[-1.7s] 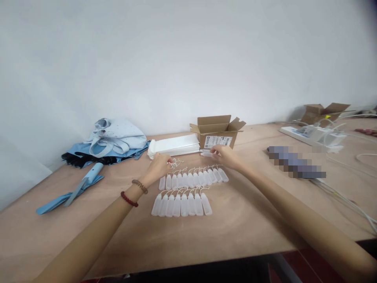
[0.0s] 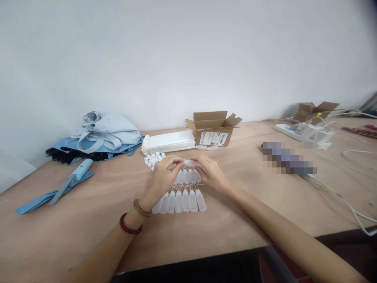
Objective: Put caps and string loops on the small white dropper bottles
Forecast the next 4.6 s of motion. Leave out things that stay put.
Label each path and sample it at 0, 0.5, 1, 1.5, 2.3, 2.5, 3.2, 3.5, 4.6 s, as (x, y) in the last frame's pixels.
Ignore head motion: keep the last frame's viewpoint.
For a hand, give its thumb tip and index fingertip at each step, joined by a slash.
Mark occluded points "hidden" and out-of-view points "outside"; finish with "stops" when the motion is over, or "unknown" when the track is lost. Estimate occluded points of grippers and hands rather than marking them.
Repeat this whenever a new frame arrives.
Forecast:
small white dropper bottle: (191, 163) (190, 165) (189, 169) (194, 171) (202, 181) (203, 180) (206, 200) stops
white cap with string loop: (183, 162) (184, 163) (185, 164) (191, 162) (199, 170) (199, 169) (204, 190) stops
left hand: (182, 163)/(185, 163) (185, 164)/(186, 161) (190, 166)/(188, 168) (199, 179)/(198, 162) (207, 189)/(205, 171) (205, 187)/(205, 171) (213, 212)/(209, 194) (211, 210)/(207, 193) (192, 173)/(186, 169)
right hand: (195, 166)/(189, 161) (194, 168)/(187, 163) (188, 172)/(186, 164) (194, 163)/(188, 166) (200, 173)/(197, 174) (200, 171)/(198, 173) (212, 194)/(213, 200) (212, 194)/(214, 201) (212, 165)/(214, 171)

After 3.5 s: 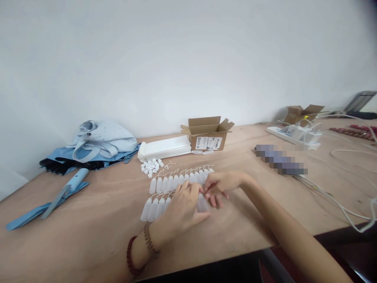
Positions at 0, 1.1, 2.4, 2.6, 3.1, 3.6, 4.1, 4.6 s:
small white dropper bottle: hidden (208, 153) (209, 153) (211, 153) (185, 170) (187, 172) (191, 170) (190, 174)
white cap with string loop: hidden hidden (161, 162) (159, 163) (180, 166) (185, 166) (189, 162) (188, 167)
left hand: (208, 215)/(203, 198) (188, 179)/(182, 175) (163, 162)/(166, 163) (161, 162)/(164, 162) (177, 170)/(179, 170) (180, 175)/(187, 172) (185, 181)/(194, 172) (192, 182)/(190, 166)
right hand: (208, 198)/(210, 206) (207, 170)/(209, 176) (215, 157)/(210, 155) (215, 155)/(211, 152) (188, 174)/(184, 168) (191, 176)/(183, 164) (189, 170)/(188, 163) (189, 172)/(187, 170)

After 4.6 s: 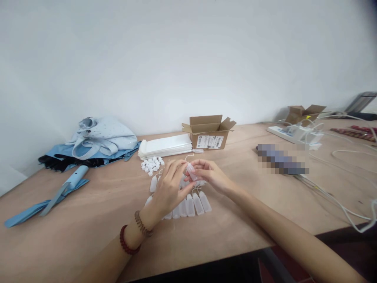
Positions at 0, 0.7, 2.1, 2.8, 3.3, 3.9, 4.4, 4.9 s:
small white dropper bottle: (192, 172) (215, 201) (211, 202) stops
small white dropper bottle: (199, 151) (199, 151) (199, 150) (198, 153) (185, 170) (187, 169) (188, 169) (192, 167)
white cap with string loop: (188, 165) (210, 191) stops
white cap with string loop: hidden hidden (166, 167) (168, 160) (176, 165) (182, 165) (185, 163) (188, 159)
left hand: (193, 181)/(192, 165) (215, 208)/(215, 196) (161, 167)/(169, 167) (165, 165)/(172, 162) (176, 166)/(177, 165) (180, 171)/(185, 167) (181, 174)/(188, 169) unknown
right hand: (191, 171)/(189, 168) (213, 194)/(216, 198) (202, 153)/(197, 153) (203, 156)/(198, 156) (187, 175)/(183, 167) (188, 175)/(182, 162) (188, 174)/(185, 165) (190, 169)/(190, 163)

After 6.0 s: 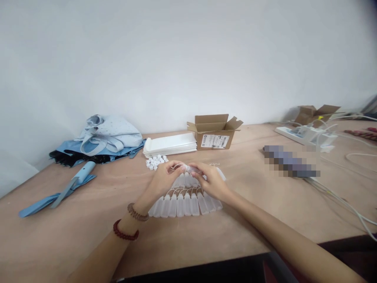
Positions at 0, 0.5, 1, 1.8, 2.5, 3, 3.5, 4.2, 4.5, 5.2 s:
small white dropper bottle: (191, 170) (193, 170) (192, 170) (192, 171) (194, 169) (203, 155) (219, 150) stops
white cap with string loop: (186, 167) (188, 168) (187, 169) (188, 170) (187, 168) (196, 154) hidden hidden hidden hidden
small white bottle cap: (183, 167) (185, 168) (185, 169) (186, 170) (183, 170) (167, 162) hidden hidden hidden hidden
left hand: (186, 167)/(187, 168) (188, 169)/(188, 168) (188, 171)/(190, 169) (190, 173)/(192, 175) (187, 170)/(188, 175) (168, 159)/(169, 160) (156, 165)/(159, 164) (156, 167)/(158, 167) stops
right hand: (193, 172)/(187, 168) (194, 169)/(192, 165) (194, 170)/(192, 166) (194, 170)/(191, 166) (196, 169)/(191, 170) (205, 157)/(201, 154) (220, 152)/(218, 148) (222, 152)/(220, 145) unknown

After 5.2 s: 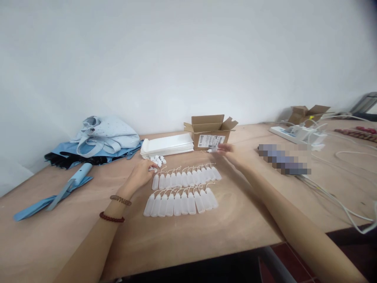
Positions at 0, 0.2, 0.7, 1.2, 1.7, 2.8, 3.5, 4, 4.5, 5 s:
small white dropper bottle: (216, 174) (216, 174) (216, 174) (217, 174) (218, 173) (195, 177) (192, 173) (193, 173) (193, 173) (189, 170)
small white bottle cap: hidden hidden hidden (159, 163) (168, 164) (186, 172) (184, 172) (185, 171) (184, 171) (180, 171)
left hand: (155, 170)/(158, 169) (154, 170)/(159, 170) (156, 171)/(161, 171) (158, 164)/(159, 161) (170, 165)/(170, 162) (187, 172)/(191, 173) (188, 175)/(190, 173) (188, 173)/(189, 174) (189, 173)/(191, 174) (184, 167)/(183, 180)
right hand: (217, 152)/(217, 147) (215, 155)/(216, 155) (217, 166)/(220, 169) (216, 172)/(224, 176) (216, 173)/(223, 176) (193, 175)/(189, 180) (193, 166)/(195, 173) (193, 164)/(194, 170) (193, 164)/(193, 170) (191, 171)/(188, 170)

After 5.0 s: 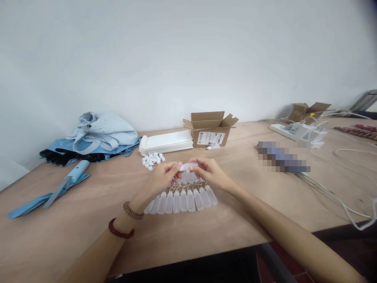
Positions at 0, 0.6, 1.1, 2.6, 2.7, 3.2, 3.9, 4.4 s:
small white dropper bottle: (188, 167) (188, 167) (188, 168) (218, 150) stops
left hand: (182, 164)/(182, 177) (185, 168)/(185, 175) (185, 169)/(184, 177) (150, 167)/(153, 167) (151, 167)/(153, 167) (151, 167)/(151, 164) (151, 164)/(153, 162) (154, 163)/(154, 161)
right hand: (190, 168)/(187, 167) (192, 164)/(189, 168) (191, 165)/(190, 171) (220, 151)/(217, 148) (218, 152)/(215, 149) (220, 148)/(215, 146) (217, 155)/(214, 156) (212, 170)/(218, 174)

